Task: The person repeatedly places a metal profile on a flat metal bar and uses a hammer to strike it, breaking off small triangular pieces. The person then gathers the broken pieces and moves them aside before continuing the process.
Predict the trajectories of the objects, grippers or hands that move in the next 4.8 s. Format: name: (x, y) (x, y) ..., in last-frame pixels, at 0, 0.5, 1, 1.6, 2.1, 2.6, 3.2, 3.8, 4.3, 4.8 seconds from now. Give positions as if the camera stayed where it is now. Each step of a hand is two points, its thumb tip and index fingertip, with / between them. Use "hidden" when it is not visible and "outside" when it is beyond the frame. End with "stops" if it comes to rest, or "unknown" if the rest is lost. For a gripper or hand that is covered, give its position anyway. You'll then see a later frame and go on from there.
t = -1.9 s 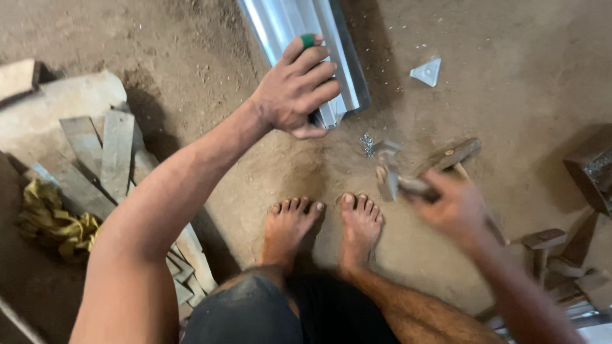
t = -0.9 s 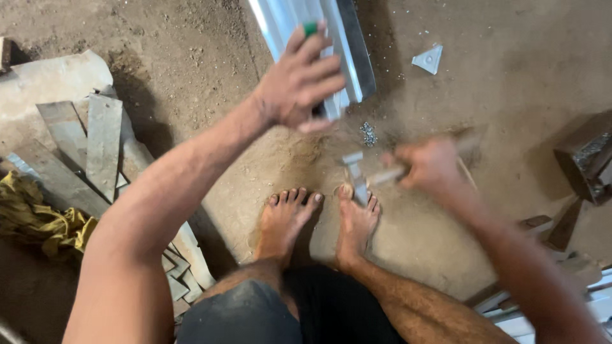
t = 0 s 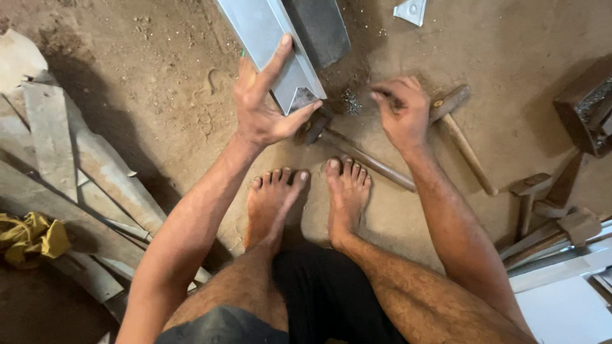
long silver metal profile: (268, 46) (270, 41) (223, 47) (267, 30) (264, 29) (266, 23) (266, 15) (267, 1) (304, 13) outside
long-headed hammer with light wooden handle: (462, 141) (462, 141) (462, 141) (455, 144) (361, 121) (414, 180) (513, 228) (427, 152) (430, 156) (430, 156)
triangular metal piece: (302, 99) (304, 97) (259, 106) (297, 83) (297, 81) (297, 80) (300, 74) hidden hidden hidden
left hand: (315, 102)/(287, 39) (316, 103)/(286, 41) (280, 113)/(240, 36) (311, 92)/(279, 18) (312, 89)/(283, 19) (310, 88)/(281, 17) (313, 83)/(282, 14) (305, 63)/outside (284, 42)/outside (280, 16)/outside
right hand: (367, 94)/(367, 83) (368, 92)/(367, 86) (314, 83)/(304, 67) (455, 171)/(475, 157) (382, 156)/(393, 146) (391, 163)/(396, 145) (458, 198)/(478, 170) (419, 155)/(427, 143) (363, 111)/(362, 105) (364, 117)/(371, 115)

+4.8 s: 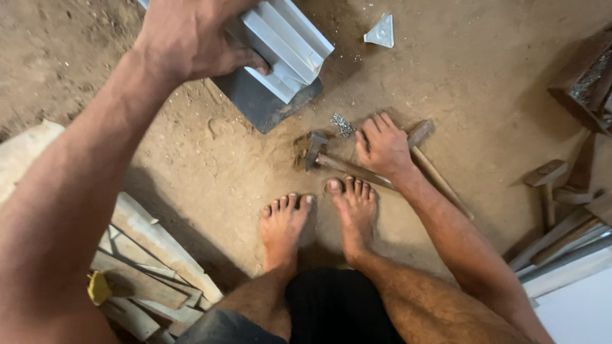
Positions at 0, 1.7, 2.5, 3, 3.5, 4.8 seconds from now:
long silver metal profile: (277, 43) (306, 46) (279, 37) (282, 49) (286, 47) (281, 32)
long-headed hammer with light wooden handle: (430, 170) (430, 170) (430, 170) (434, 182) (380, 140) (397, 124)
right hand: (360, 133)/(366, 130) (321, 77)/(320, 61) (347, 115)/(359, 85) (437, 209)/(454, 193) (399, 176)/(410, 170) (396, 164)/(412, 148)

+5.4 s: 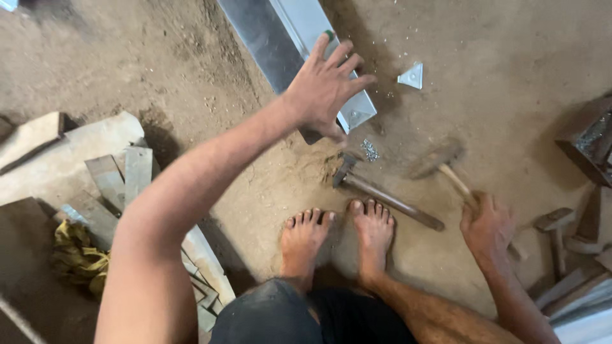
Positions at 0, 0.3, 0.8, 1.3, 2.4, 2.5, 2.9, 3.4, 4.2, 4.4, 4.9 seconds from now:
long silver metal profile: (320, 55) (291, 9) (267, 21) (278, 42) (271, 0) outside (265, 9) (270, 47) (287, 65) (285, 64) (273, 55)
small hammer with dark handle: (387, 198) (394, 208) (421, 171) (376, 164) (400, 198) stops
long-headed hammer with light wooden handle: (462, 188) (476, 188) stops
triangular metal piece: (412, 76) (412, 76) (412, 76) (412, 76) (499, 142) (506, 154) (505, 158) (421, 163) (391, 152) (388, 156) hidden
left hand: (343, 133)/(369, 74) (329, 86)/(349, 68) (372, 41)/(336, 37) (373, 48)/(312, 58) unknown
right hand: (457, 207)/(469, 196) (357, 192)/(369, 177) (384, 174)/(403, 135) (359, 156)/(356, 156) (512, 138)/(550, 117) (514, 148)/(537, 134) (488, 159)/(512, 144) (407, 177)/(419, 156) (373, 160)/(391, 132) (366, 166)/(382, 137) (338, 199)/(397, 122)

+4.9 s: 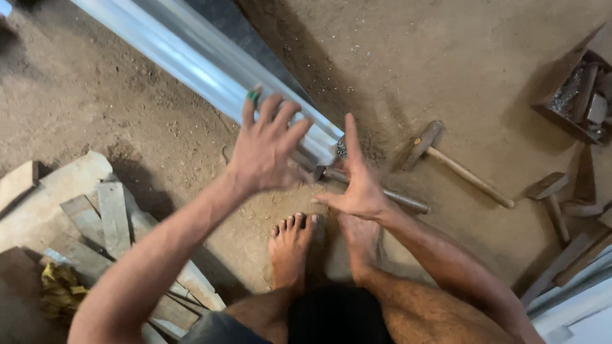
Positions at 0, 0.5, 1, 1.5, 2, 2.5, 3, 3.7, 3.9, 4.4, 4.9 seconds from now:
long silver metal profile: (220, 72) (229, 78) (230, 83) (239, 84) (241, 82) (245, 114) (245, 112) (249, 116) (250, 115) (217, 127) (236, 118)
small hammer with dark handle: (375, 191) (372, 188) (373, 147) (356, 124) (353, 125) (343, 200) stops
triangular metal piece: hidden hidden hidden hidden hidden hidden hidden (289, 154) (291, 154) (257, 170) (271, 154)
left hand: (307, 176)/(305, 128) (296, 146)/(277, 121) (291, 138)/(274, 114) (292, 128)/(273, 112) (287, 121)/(273, 103) (308, 167)/(290, 142) (308, 162)/(269, 123) (309, 151)/(270, 113) (309, 152)/(271, 116) (277, 170)/(236, 128) (290, 156)/(251, 114)
right hand: (312, 201)/(354, 116) (348, 188)/(361, 172) (363, 145)/(384, 145) (360, 132)/(355, 127) (355, 120)/(353, 115) (336, 195)/(337, 162) (297, 154)/(299, 157) (363, 153)/(362, 146) (360, 154)/(358, 150) (293, 143)/(287, 136) (454, 175)/(474, 164)

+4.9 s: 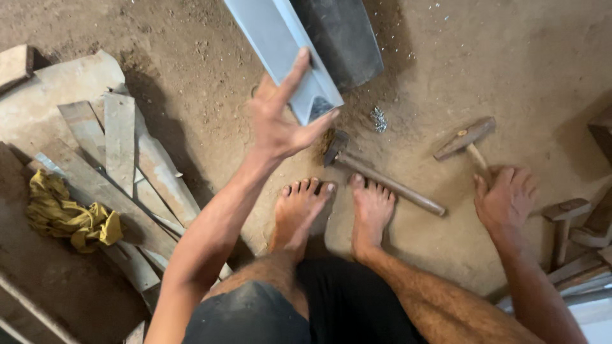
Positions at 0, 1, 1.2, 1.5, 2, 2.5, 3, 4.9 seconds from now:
long silver metal profile: (282, 55) (293, 48) (297, 50) (293, 46) (302, 34) (320, 24) hidden (375, 31)
long-headed hammer with light wooden handle: (482, 164) (388, 138) (450, 213) (419, 168) (567, 198) (450, 173) (461, 178) (461, 178)
triangular metal piece: (319, 108) (328, 106) (329, 106) (328, 103) (337, 95) hidden hidden hidden
left hand: (329, 115)/(301, 54) (336, 111)/(317, 53) (341, 109)/(317, 53) (341, 107)/(317, 52) (347, 102)/(324, 46) (338, 72)/(336, 12) unknown
right hand: (476, 177)/(500, 170) (401, 170)/(414, 158) (405, 169)/(409, 162) (425, 183)/(441, 169) (425, 179)/(441, 152) (437, 172)/(445, 160) (386, 136)/(389, 130) (379, 57)/(377, 46)

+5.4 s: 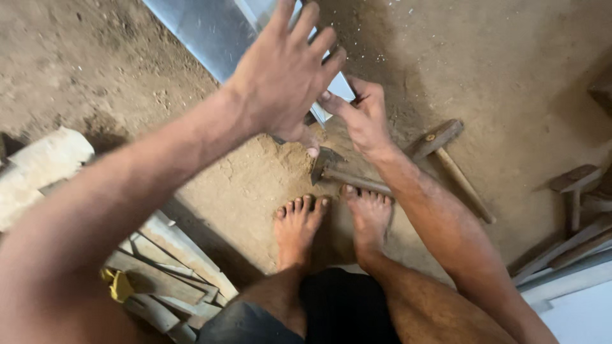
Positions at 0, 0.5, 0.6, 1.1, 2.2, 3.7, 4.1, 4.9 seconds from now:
long silver metal profile: (292, 48) (346, 58) (334, 59) (320, 63) (323, 54) (309, 43) (306, 35) (311, 41)
long-headed hammer with light wooden handle: (455, 172) (455, 172) (453, 164) (437, 187) (418, 151) (420, 180) (403, 140) (416, 165)
triangular metal piece: hidden (370, 81) (355, 86) (341, 97) (343, 92) stops
left hand: (320, 145)/(328, 42) (351, 107)/(352, 37) (345, 106)/(348, 38) (331, 111)/(344, 40) (334, 109)/(345, 39) (330, 110)/(341, 43) stops
right hand: (326, 97)/(321, 88) (427, 145)/(451, 126) (447, 171)/(471, 157) (440, 217)/(443, 202) (430, 181)/(437, 178) (421, 192)/(439, 169) (415, 172)/(417, 159) (412, 167)/(424, 154)

